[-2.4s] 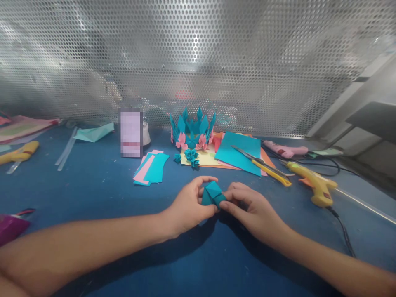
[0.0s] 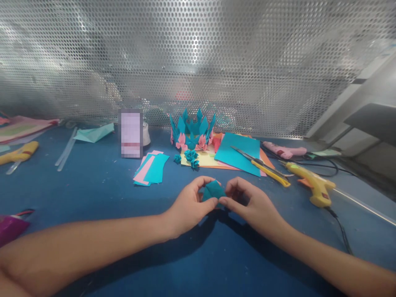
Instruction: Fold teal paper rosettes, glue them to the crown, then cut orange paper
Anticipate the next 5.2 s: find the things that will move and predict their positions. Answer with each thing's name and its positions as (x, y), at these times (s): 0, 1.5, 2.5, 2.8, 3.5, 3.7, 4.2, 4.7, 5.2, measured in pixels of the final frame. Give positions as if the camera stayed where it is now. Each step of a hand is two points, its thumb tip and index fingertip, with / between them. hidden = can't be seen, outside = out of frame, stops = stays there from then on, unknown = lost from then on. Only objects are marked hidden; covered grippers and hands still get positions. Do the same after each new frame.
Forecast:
folded teal paper piece: (213, 192) (224, 195) (223, 197) (224, 197) (225, 194) (224, 193) (226, 192) (224, 189) (220, 194)
left hand: (225, 200)/(220, 186) (226, 203)/(218, 198) (224, 201)/(214, 199) (226, 203)/(211, 191) (229, 207)/(215, 187) (225, 203)/(212, 188) (220, 185)/(212, 182) (223, 198)/(212, 182) (224, 189)/(215, 192)
right hand: (220, 197)/(228, 195) (227, 191)/(233, 208) (226, 194)/(230, 210) (222, 199)/(231, 211) (223, 196)/(233, 209) (224, 197)/(230, 208) (225, 193)/(232, 203) (223, 198)/(225, 198) (224, 204)/(226, 186)

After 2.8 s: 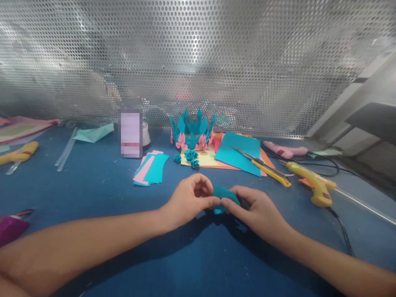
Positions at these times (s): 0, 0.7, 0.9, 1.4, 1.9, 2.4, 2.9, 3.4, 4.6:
folded teal paper piece: (224, 197) (225, 194) (224, 193) (226, 192) (224, 189) (219, 194) (218, 193) (216, 192) (222, 201)
left hand: (226, 203)/(210, 191) (228, 207)/(214, 187) (225, 204)/(212, 188) (220, 185)/(212, 182) (223, 198)/(211, 182) (224, 189)/(215, 192) (226, 190)/(222, 194) (225, 187)/(222, 192) (235, 201)/(223, 200)
right hand: (222, 199)/(231, 211) (223, 197)/(233, 210) (223, 197)/(230, 208) (225, 193)/(231, 203) (223, 198)/(225, 198) (224, 204)/(226, 187) (226, 198)/(224, 191) (227, 195)/(224, 191) (233, 193)/(237, 201)

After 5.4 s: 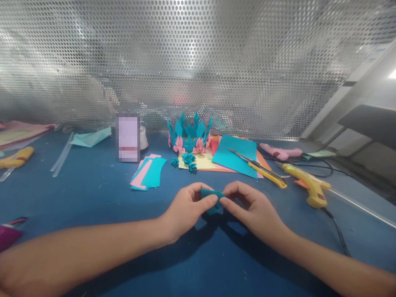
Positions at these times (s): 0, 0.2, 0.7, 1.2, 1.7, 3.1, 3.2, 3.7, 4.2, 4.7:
folded teal paper piece: (214, 200) (214, 201) (213, 196) (217, 197) (220, 198) (222, 202) (223, 203) (225, 206) stops
left hand: (220, 196)/(214, 198) (221, 197)/(215, 199) (217, 190)/(210, 193) (226, 202)/(212, 188) (219, 200)/(218, 194) (220, 201)/(217, 198) (221, 200)/(216, 199) (220, 207)/(212, 194) (181, 171)/(191, 166) (166, 152)/(159, 150)
right hand: (221, 198)/(224, 200) (222, 198)/(226, 204) (228, 191)/(222, 194) (227, 194)/(231, 191) (225, 196)/(223, 198) (223, 195)/(223, 199) (222, 196)/(223, 200) (223, 199)/(229, 195) stops

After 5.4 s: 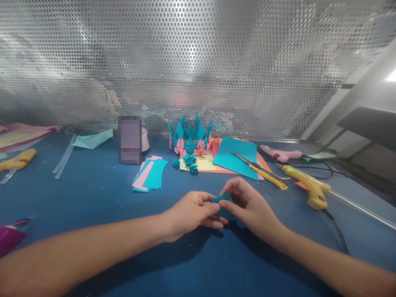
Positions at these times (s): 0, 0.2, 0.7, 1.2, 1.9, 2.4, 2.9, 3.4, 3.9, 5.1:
folded teal paper piece: (223, 205) (220, 201) (216, 193) (215, 193) (218, 199) (219, 200) (219, 198) (216, 195) (218, 194) (218, 198)
left hand: (222, 205)/(225, 206) (222, 202)/(227, 206) (219, 195)/(225, 198) (224, 200)/(227, 199) (228, 196)/(221, 205) (231, 200)/(219, 207) (232, 201)/(220, 203) (221, 196)/(218, 198) (221, 199)/(221, 199) (219, 197)/(208, 194)
right hand: (222, 200)/(226, 194) (223, 196)/(224, 190) (225, 201)/(222, 199) (225, 202)/(220, 199) (226, 203)/(225, 206) (228, 202)/(228, 207) (224, 199)/(226, 193) (223, 198)/(227, 202) (222, 202)/(226, 207) (222, 208)/(222, 199)

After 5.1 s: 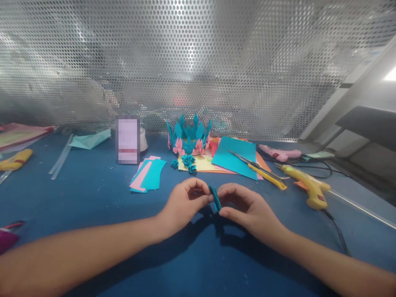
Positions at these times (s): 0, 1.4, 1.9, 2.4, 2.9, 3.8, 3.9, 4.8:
folded teal paper piece: (215, 199) (214, 202) (216, 204) (217, 207) (212, 202) (212, 206) (216, 201) (214, 201)
left hand: (217, 198)/(206, 195) (213, 194)/(216, 193) (217, 203)/(219, 198) (220, 205)/(218, 200) (216, 207)/(211, 200) (221, 202)/(210, 191) (219, 194)/(209, 187) (215, 205)/(211, 191)
right hand: (219, 209)/(220, 200) (220, 204)/(219, 194) (224, 197)/(225, 201) (224, 199)/(224, 203) (220, 202)/(217, 195) (223, 202)/(224, 202) (227, 199)/(227, 204) (223, 204)/(215, 204)

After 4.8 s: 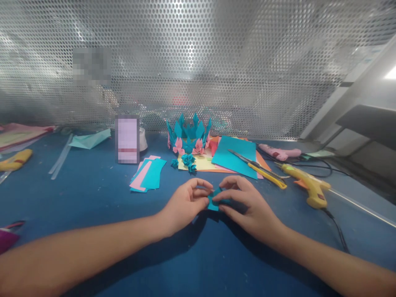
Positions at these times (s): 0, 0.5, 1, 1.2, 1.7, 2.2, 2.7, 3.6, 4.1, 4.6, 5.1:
folded teal paper piece: (213, 200) (217, 207) (218, 209) (218, 208) (219, 204) (217, 198) (214, 198) (214, 201) (213, 202) (212, 198) (211, 198)
left hand: (215, 204)/(211, 190) (220, 206)/(215, 191) (221, 210)/(217, 192) (222, 210)/(218, 191) (212, 205)/(208, 187) (212, 203)/(207, 184) (223, 199)/(213, 201) (225, 203)/(213, 203) (226, 214)/(213, 206) (222, 205)/(211, 200) (223, 195)/(215, 198)
right hand: (223, 203)/(215, 203) (221, 201)/(219, 205) (222, 202)/(221, 206) (222, 203)/(224, 204) (221, 197)/(219, 188) (223, 197)/(223, 188) (223, 199)/(219, 196) (222, 202)/(221, 206) (222, 204)/(225, 201) (222, 198)/(227, 195) (226, 201)/(218, 203)

